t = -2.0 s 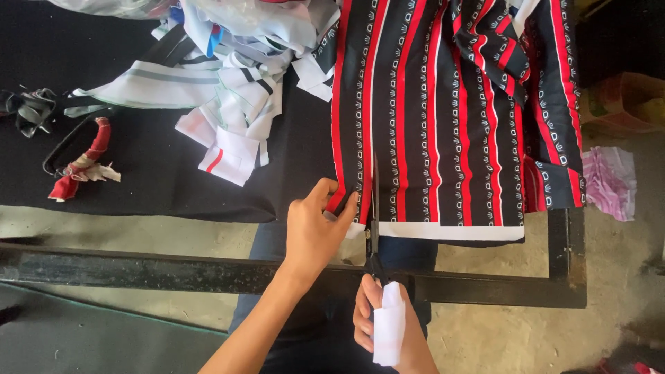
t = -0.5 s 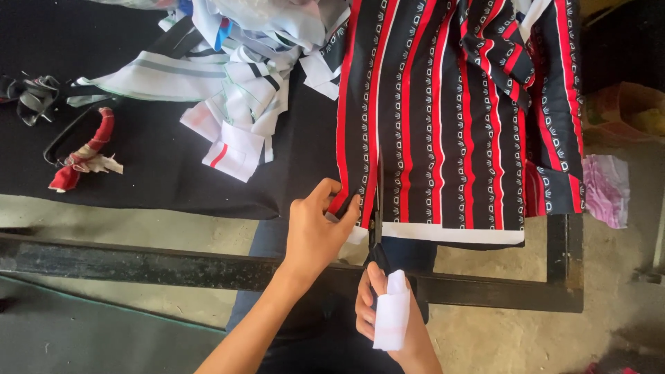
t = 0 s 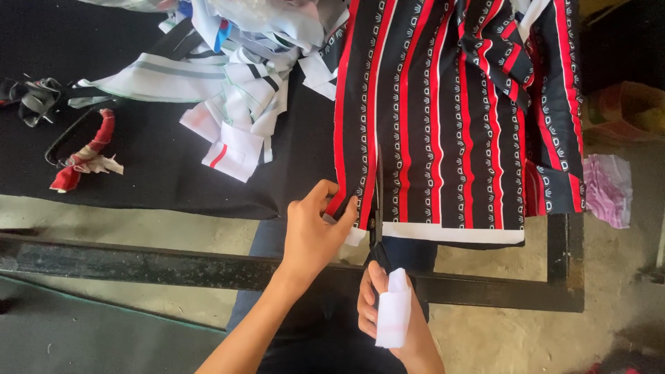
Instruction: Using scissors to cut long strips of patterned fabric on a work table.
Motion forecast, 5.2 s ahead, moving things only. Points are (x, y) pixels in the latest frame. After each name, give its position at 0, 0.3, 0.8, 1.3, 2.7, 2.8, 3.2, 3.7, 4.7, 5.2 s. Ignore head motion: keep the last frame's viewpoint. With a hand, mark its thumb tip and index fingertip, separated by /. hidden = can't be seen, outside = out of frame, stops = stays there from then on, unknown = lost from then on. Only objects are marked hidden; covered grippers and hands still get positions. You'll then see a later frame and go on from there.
black-handled scissors: (376, 234) (379, 228) (379, 227) (378, 223) (377, 213) (376, 212) (377, 211) (377, 209) (378, 203) (379, 199)
left hand: (354, 199)/(339, 206) (355, 200)/(340, 207) (355, 200)/(339, 206) (354, 202)/(337, 207) (360, 153)/(347, 157) (367, 150)/(350, 147) (366, 153)/(344, 143) (364, 157)/(345, 143) (362, 159)/(343, 148) (363, 161)/(343, 151)
right hand: (374, 264)/(374, 298) (379, 258)/(377, 290) (381, 258)/(377, 293) (377, 251)/(376, 284) (374, 243)/(373, 272) (374, 243)/(371, 270) (374, 241)/(371, 269) (372, 238)/(374, 274) (372, 230)/(377, 262) (373, 226)/(380, 259)

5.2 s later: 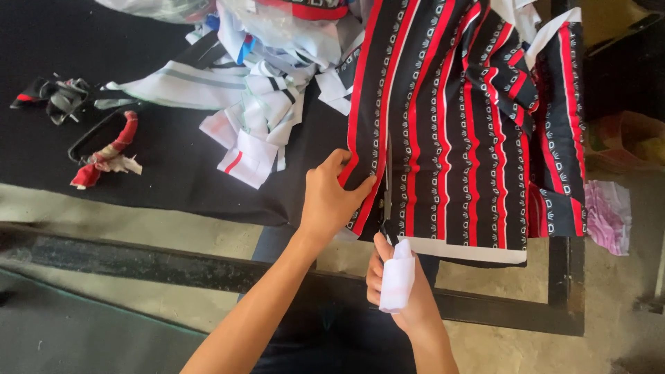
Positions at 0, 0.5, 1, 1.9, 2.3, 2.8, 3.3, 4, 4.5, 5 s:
black-handled scissors: (388, 212) (396, 204) (397, 198) (396, 196) (394, 198) (391, 196) (392, 194) stops
left hand: (374, 174)/(356, 164) (383, 156)/(357, 155) (384, 145)/(368, 157) (378, 158)/(360, 171) (380, 161)/(369, 166) (382, 164)/(371, 164) (381, 165)/(369, 174) (385, 166)/(368, 183) (382, 168)/(365, 188) (379, 122)/(344, 135)
right hand: (380, 238)/(386, 271) (393, 234)/(399, 260) (392, 227)/(398, 257) (393, 226)/(394, 256) (394, 225)/(395, 252) (396, 224)/(387, 240) (406, 226)/(391, 241) (410, 219)/(393, 239) (407, 210)/(386, 244) (394, 212)/(383, 247)

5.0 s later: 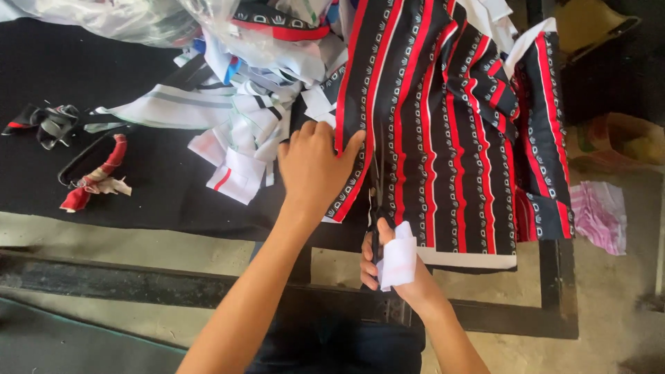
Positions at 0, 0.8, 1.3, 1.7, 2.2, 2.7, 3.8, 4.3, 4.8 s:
left hand: (362, 135)/(330, 148) (358, 127)/(349, 130) (367, 140)/(345, 117) (365, 138)/(346, 120) (364, 139)/(347, 122) (364, 141)/(348, 123) (365, 145)/(347, 128) (365, 146)/(346, 127) (369, 152)/(348, 128)
right hand: (381, 222)/(372, 258) (381, 223)/(368, 259) (385, 217)/(371, 250) (389, 229)/(370, 235) (394, 235)/(372, 233) (390, 228)/(373, 238) (388, 222)/(374, 252) (390, 235)/(370, 238) (388, 221)/(374, 253)

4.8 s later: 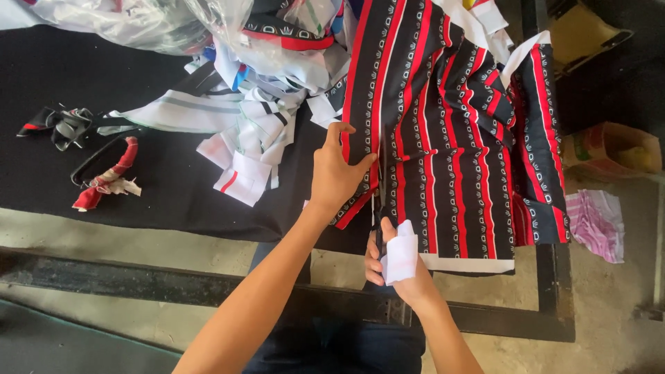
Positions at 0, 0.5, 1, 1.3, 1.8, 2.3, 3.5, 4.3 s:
left hand: (372, 157)/(352, 133) (375, 158)/(355, 135) (375, 157)/(355, 133) (373, 159)/(353, 133) (376, 159)/(356, 131) (376, 160)/(356, 135) (373, 141)/(350, 118) (372, 143)/(349, 121)

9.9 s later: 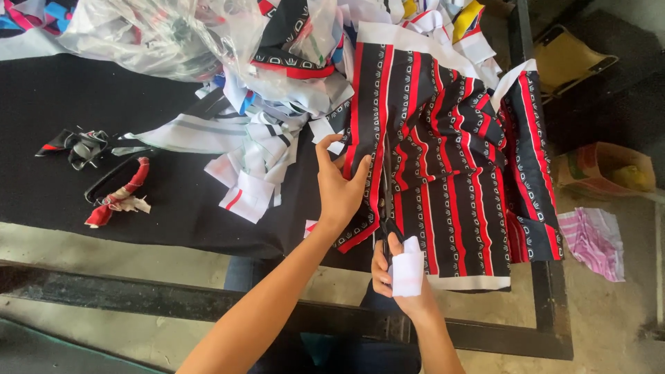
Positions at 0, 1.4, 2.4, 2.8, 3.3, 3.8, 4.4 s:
left hand: (368, 157)/(345, 143) (379, 165)/(353, 146) (379, 162)/(352, 144) (379, 165)/(355, 141) (382, 170)/(358, 143) (380, 163)/(353, 140) (383, 168)/(356, 139)

